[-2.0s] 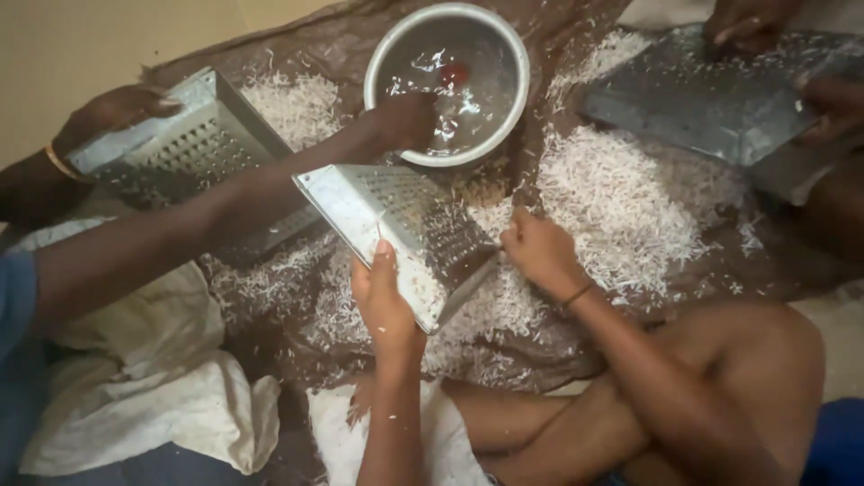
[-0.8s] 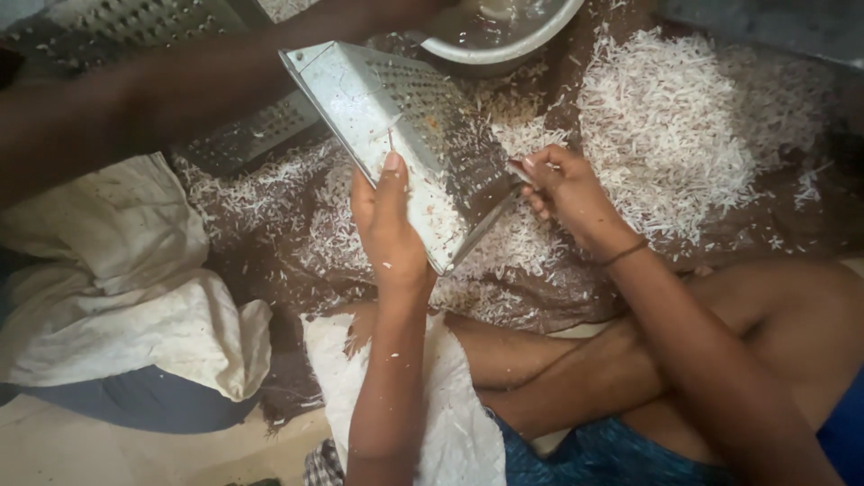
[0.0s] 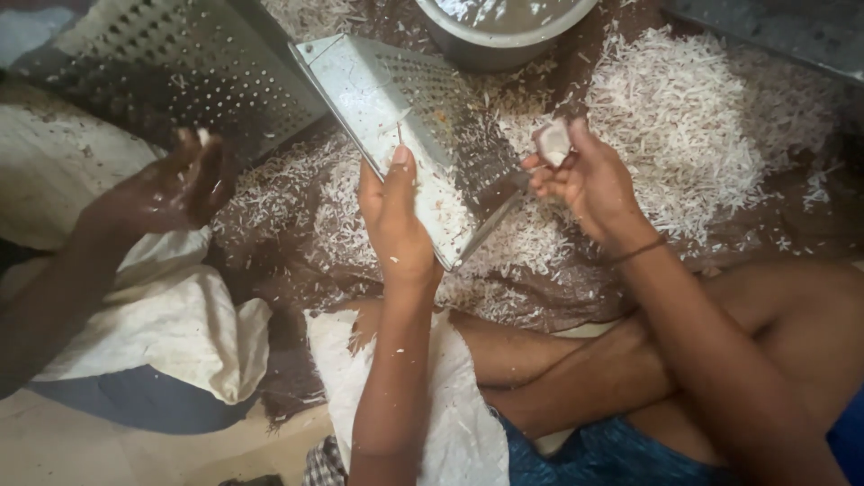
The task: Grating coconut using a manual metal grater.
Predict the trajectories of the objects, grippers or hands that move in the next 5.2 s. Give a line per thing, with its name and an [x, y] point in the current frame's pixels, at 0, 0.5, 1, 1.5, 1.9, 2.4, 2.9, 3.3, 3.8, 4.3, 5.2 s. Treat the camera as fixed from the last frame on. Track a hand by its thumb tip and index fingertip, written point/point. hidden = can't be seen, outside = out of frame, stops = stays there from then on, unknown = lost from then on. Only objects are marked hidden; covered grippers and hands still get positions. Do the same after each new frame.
metal box grater: [412, 138] [410, 136] [409, 138] [419, 119] [426, 98] [425, 119] [429, 122] [425, 130] [413, 125] [407, 133] [405, 139]
small brown-skinned coconut piece: [553, 142] [553, 137] [522, 174] [523, 168] [528, 146] [518, 164] hidden hidden hidden hidden hidden
left hand: [401, 154]/[402, 127] [402, 153]/[399, 124] [409, 153]/[403, 122] [422, 139]/[410, 106] [425, 131]/[413, 101] [425, 141]/[410, 106] [429, 145]/[413, 112] [433, 139]/[416, 108] [432, 137]/[421, 106] [424, 143]/[423, 117] [430, 150]/[429, 125]
right hand: [578, 120]/[539, 140] [552, 141]/[547, 134] [531, 184]/[532, 163] [530, 181]/[535, 157] [535, 182]/[539, 147] [535, 190]/[529, 159] [536, 192]/[526, 149] [533, 190]/[525, 154] [538, 185]/[524, 154] [545, 195]/[529, 169] [546, 200]/[539, 181]

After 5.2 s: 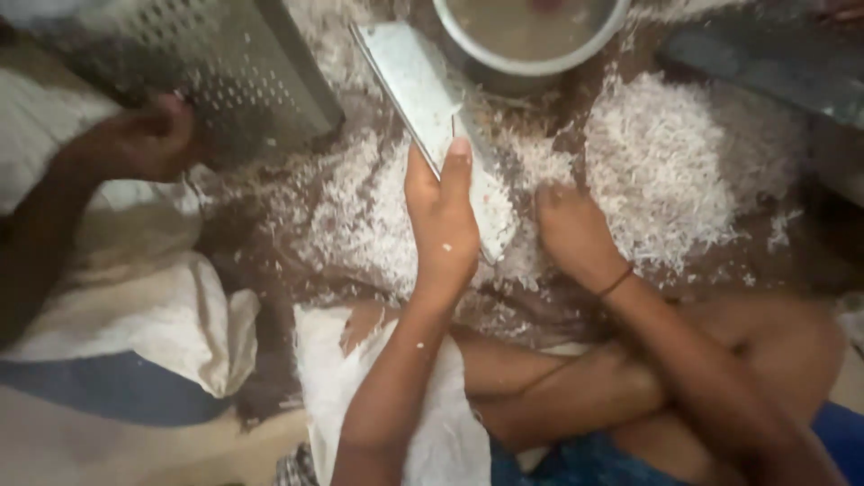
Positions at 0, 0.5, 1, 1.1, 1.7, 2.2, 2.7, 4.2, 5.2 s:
metal box grater: [437, 130] [442, 122] [450, 131] [467, 132] [455, 123] [454, 139] [457, 126] [486, 138] [477, 124]
left hand: [463, 143]/[460, 120] [459, 135]/[454, 107] [464, 139]/[458, 112] [467, 142]/[463, 122] [470, 137]/[458, 111] [464, 145]/[456, 121] [466, 139]/[460, 114] [489, 142]/[473, 117] [479, 134]/[467, 107]
right hand: [553, 211]/[548, 191] [549, 183]/[546, 175] [545, 201]/[543, 175] [549, 208]/[543, 173] [554, 198]/[540, 156] [553, 219]/[541, 189] [550, 200]/[540, 172] [554, 225]/[547, 180] [553, 211]/[544, 176]

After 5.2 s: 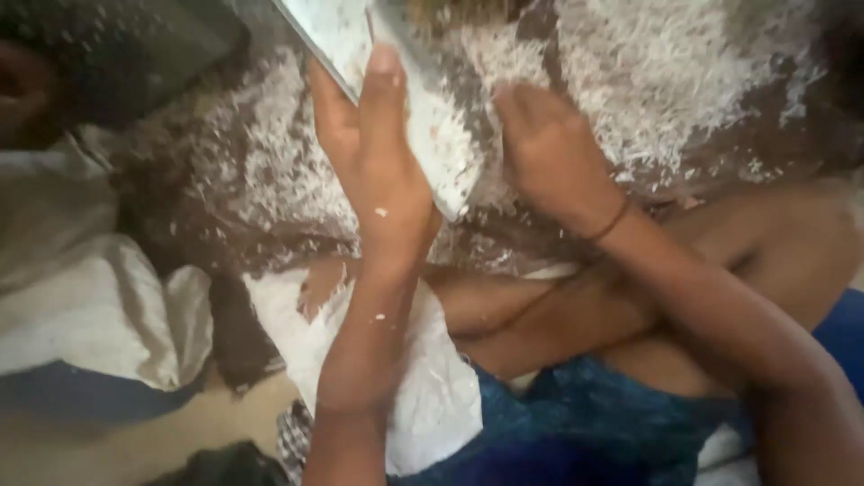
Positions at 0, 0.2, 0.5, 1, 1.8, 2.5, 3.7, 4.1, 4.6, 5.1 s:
metal box grater: [385, 46] [386, 63] [397, 73] [398, 82] [388, 54] [365, 61] [366, 64] [363, 61] [373, 58] [373, 62]
small brown-skinned coconut piece: hidden hidden hidden hidden hidden [508, 100] [506, 103] [523, 88] [508, 104] [499, 90]
left hand: [386, 60]/[370, 24] [388, 69]/[386, 44] [394, 68]/[393, 49] [394, 70]/[391, 48] [392, 62]/[394, 40] [380, 74]/[365, 32] [373, 77]/[362, 44] [379, 75]/[377, 42] [384, 69]/[380, 42] [381, 77]/[382, 51]
right hand: [518, 138]/[500, 97] [521, 137]/[505, 95] [519, 142]/[498, 94] [505, 144]/[502, 109] [495, 126]/[501, 110] [504, 94]/[494, 84] [509, 106]/[515, 89] [528, 84]/[522, 74] [513, 104]/[512, 103] [505, 99]/[510, 108]

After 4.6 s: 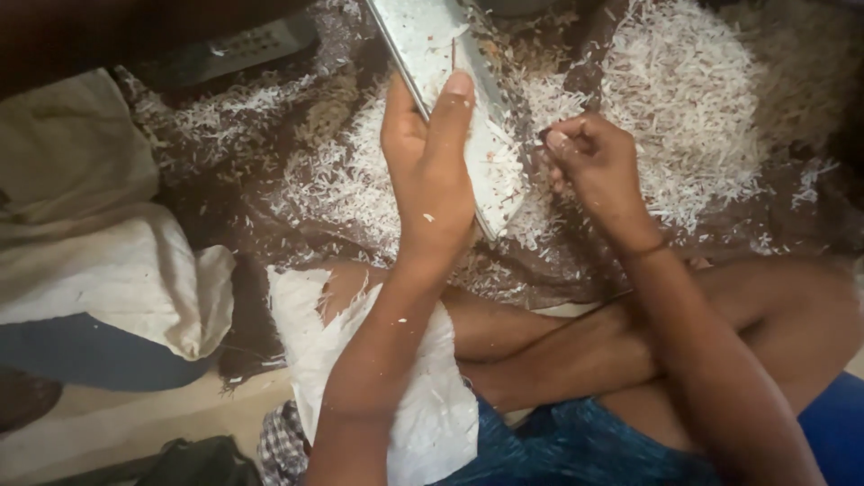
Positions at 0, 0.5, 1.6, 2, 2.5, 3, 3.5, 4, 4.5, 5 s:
metal box grater: [448, 70] [449, 74] [427, 68] [443, 52] [449, 84] [435, 59] [438, 64] [441, 66] [443, 66] [441, 83]
small brown-skinned coconut piece: [547, 136] [541, 122] [538, 146] [539, 109] [540, 133] [541, 136] [544, 128] [540, 136] [540, 131] hidden
left hand: [459, 82]/[457, 58] [455, 89]/[456, 66] [448, 92]/[442, 60] [453, 81]/[448, 46] [457, 94]/[451, 64] [450, 81]/[446, 40] [452, 81]/[443, 41] [451, 80]/[441, 38] [452, 77]/[445, 42] [453, 92]/[442, 51]
right hand: [552, 137]/[551, 136] [546, 131]/[549, 140] [540, 138]/[542, 149] [550, 126]/[551, 134] [542, 133]/[546, 139] [548, 138]/[549, 143] [557, 127]/[558, 115] [553, 133]/[553, 129] [553, 133]/[562, 126] [553, 140]/[551, 139]

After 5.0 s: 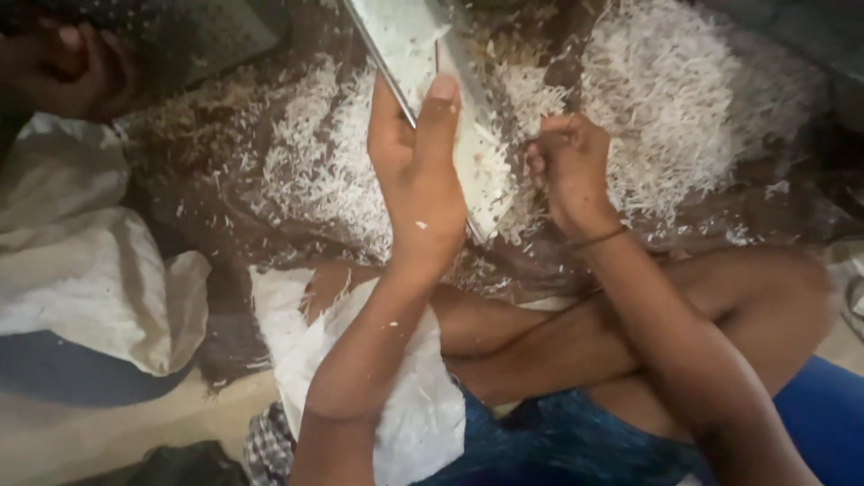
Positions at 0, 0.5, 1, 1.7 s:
metal box grater: [432, 73] [434, 68] [437, 70] [445, 61]
right hand: [541, 129]/[540, 128] [536, 106]/[534, 105] [547, 107]/[543, 94] [543, 115]/[549, 111]

